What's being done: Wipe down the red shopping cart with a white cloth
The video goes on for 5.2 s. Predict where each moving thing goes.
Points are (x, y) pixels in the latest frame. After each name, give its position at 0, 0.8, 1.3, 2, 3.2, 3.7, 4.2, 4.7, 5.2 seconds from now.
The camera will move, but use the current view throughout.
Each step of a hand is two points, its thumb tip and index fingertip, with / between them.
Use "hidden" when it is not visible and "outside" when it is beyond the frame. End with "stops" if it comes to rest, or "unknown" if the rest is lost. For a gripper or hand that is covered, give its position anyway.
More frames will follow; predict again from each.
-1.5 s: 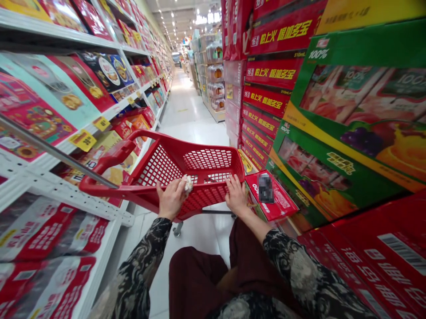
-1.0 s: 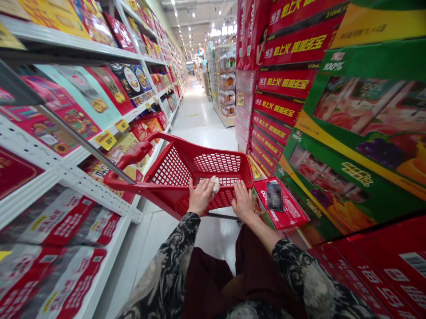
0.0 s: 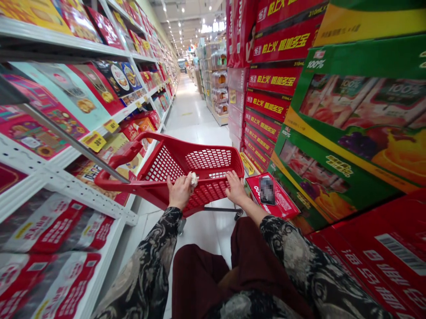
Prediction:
red shopping cart: (186, 176) (188, 174) (187, 173) (187, 177) (184, 178) (184, 180) (181, 179) (177, 180) (181, 181)
white cloth: (193, 179) (187, 180) (190, 185) (230, 183) (233, 176) (234, 177) (227, 173) (206, 171) (196, 175)
left hand: (191, 184)/(193, 175) (182, 187)/(185, 176) (191, 189)/(191, 175) (188, 190)/(189, 182) (187, 187)/(186, 186) (188, 190)/(185, 192) (186, 190)/(189, 186) (163, 195)/(163, 181) (146, 196)/(144, 187)
right hand: (229, 189)/(225, 174) (232, 186)/(230, 172) (192, 189)/(188, 177) (232, 187)/(229, 176) (237, 185)/(230, 176) (238, 187)/(231, 177) (230, 178)/(223, 170) (212, 176)/(205, 171) (203, 180)/(194, 173)

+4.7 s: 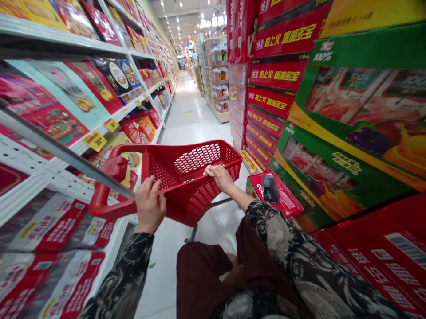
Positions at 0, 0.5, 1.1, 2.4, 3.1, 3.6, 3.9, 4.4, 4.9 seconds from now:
red shopping cart: (181, 180) (185, 180) (194, 176) hidden (193, 175) stops
white cloth: (209, 170) (199, 174) (178, 178) (169, 184) (181, 181) (211, 170) (179, 174) (194, 171) (199, 170)
left hand: (167, 194)/(167, 181) (150, 196)/(148, 187) (162, 191)/(157, 173) unknown
right hand: (216, 175)/(208, 170) (207, 180)/(197, 172) (186, 185)/(175, 177) (176, 195)/(166, 192) (184, 195)/(176, 191) (214, 180)/(206, 170) (188, 186)/(177, 178) (202, 180)/(190, 171) (205, 179)/(194, 169)

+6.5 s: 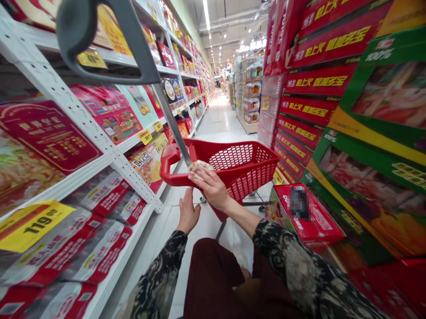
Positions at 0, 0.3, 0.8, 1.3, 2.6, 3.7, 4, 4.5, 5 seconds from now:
white cloth: (196, 168) (204, 188) (192, 166) (204, 196) (204, 194) (221, 169) (206, 149) (171, 158) (160, 146)
left hand: (197, 206)/(192, 186) (199, 207)/(197, 189) (200, 205)/(199, 186) (195, 211)/(195, 193) (191, 214)/(193, 192) (192, 216)/(197, 194) (180, 199)/(185, 185) (176, 190)/(169, 172) (179, 185)/(172, 166)
right hand: (201, 187)/(193, 181) (204, 201)/(197, 196) (195, 180)/(187, 173) (206, 205)/(199, 202) (209, 203)/(200, 199) (222, 180)/(213, 173) (209, 164)/(199, 152) (179, 174)/(166, 169) (173, 160)/(158, 154)

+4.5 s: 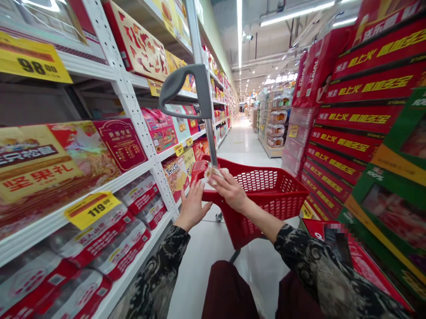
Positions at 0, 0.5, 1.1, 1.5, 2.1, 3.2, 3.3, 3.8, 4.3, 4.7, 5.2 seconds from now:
red shopping cart: (246, 197) (247, 197) (245, 196) (243, 193) (249, 184) (260, 180) (259, 178) stops
white cloth: (213, 174) (209, 163) (260, 189) (242, 190) (243, 184) (247, 180) (250, 180) (271, 178) (275, 174) (265, 178) (272, 172)
left hand: (209, 203)/(205, 185) (212, 199)/(209, 180) (209, 198)/(211, 186) (209, 195)/(210, 187) (230, 190)/(231, 182) (244, 189)/(240, 184) (247, 190)/(243, 183) (254, 187)/(251, 178) (250, 186)/(245, 172) (247, 186)/(244, 174) (251, 193)/(248, 175)
right hand: (217, 189)/(208, 182) (216, 176)/(206, 168) (260, 201)/(251, 189) (244, 203)/(235, 194) (242, 197)/(236, 184) (250, 191)/(241, 179) (254, 189)/(246, 178) (273, 188)/(264, 175) (273, 189)/(265, 174) (269, 195)/(260, 182) (272, 189)/(266, 175)

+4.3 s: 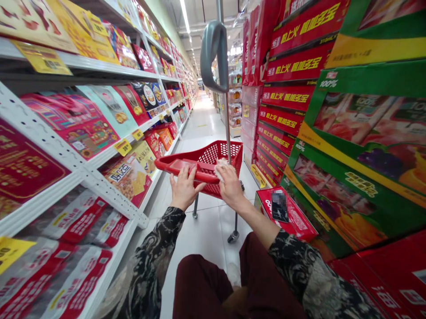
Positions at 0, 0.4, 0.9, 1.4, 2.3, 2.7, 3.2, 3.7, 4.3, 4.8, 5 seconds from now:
white cloth: (222, 166) (212, 171) (219, 164) (224, 161) (203, 166) (209, 170) (184, 173) (203, 169) (219, 168) (226, 169) (200, 170)
left hand: (201, 181)/(196, 167) (199, 182)/(194, 169) (203, 187)/(198, 170) (202, 189)/(198, 170) (204, 170)/(200, 157) (206, 176)/(206, 161) (185, 182)/(187, 169) (202, 176)/(202, 165) (216, 177)/(219, 166) (223, 179)/(226, 167) (200, 179)/(202, 167)
right hand: (221, 181)/(212, 167) (218, 187)/(208, 177) (221, 181)/(213, 168) (224, 177)/(216, 165) (209, 167)/(203, 157) (234, 168)/(230, 159) (228, 173)/(224, 163) (234, 174)/(229, 165) (240, 172)/(235, 161) (247, 167)/(247, 157) (246, 167)/(245, 157)

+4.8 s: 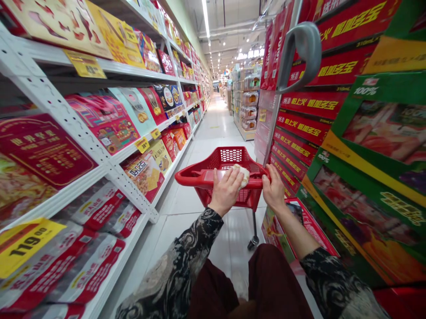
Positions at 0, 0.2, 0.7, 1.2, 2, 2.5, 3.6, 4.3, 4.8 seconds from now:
white cloth: (243, 175) (215, 174) (241, 175) (201, 173) (211, 175) (215, 179) (218, 182) stops
left hand: (239, 186)/(243, 174) (215, 183)/(218, 172) (236, 184)/(240, 174) (201, 180)/(201, 172) (210, 183)/(214, 173) (213, 188)/(217, 178) (214, 188)/(218, 180) (220, 190)/(223, 180) (218, 190)/(222, 179)
right hand: (265, 176)/(265, 165) (263, 176)/(263, 164) (263, 177)/(262, 164) (263, 174)/(260, 163) (245, 173)/(242, 164) (242, 173)/(237, 165) (238, 179)/(234, 170) (260, 177)/(256, 166) (261, 183)/(257, 171)

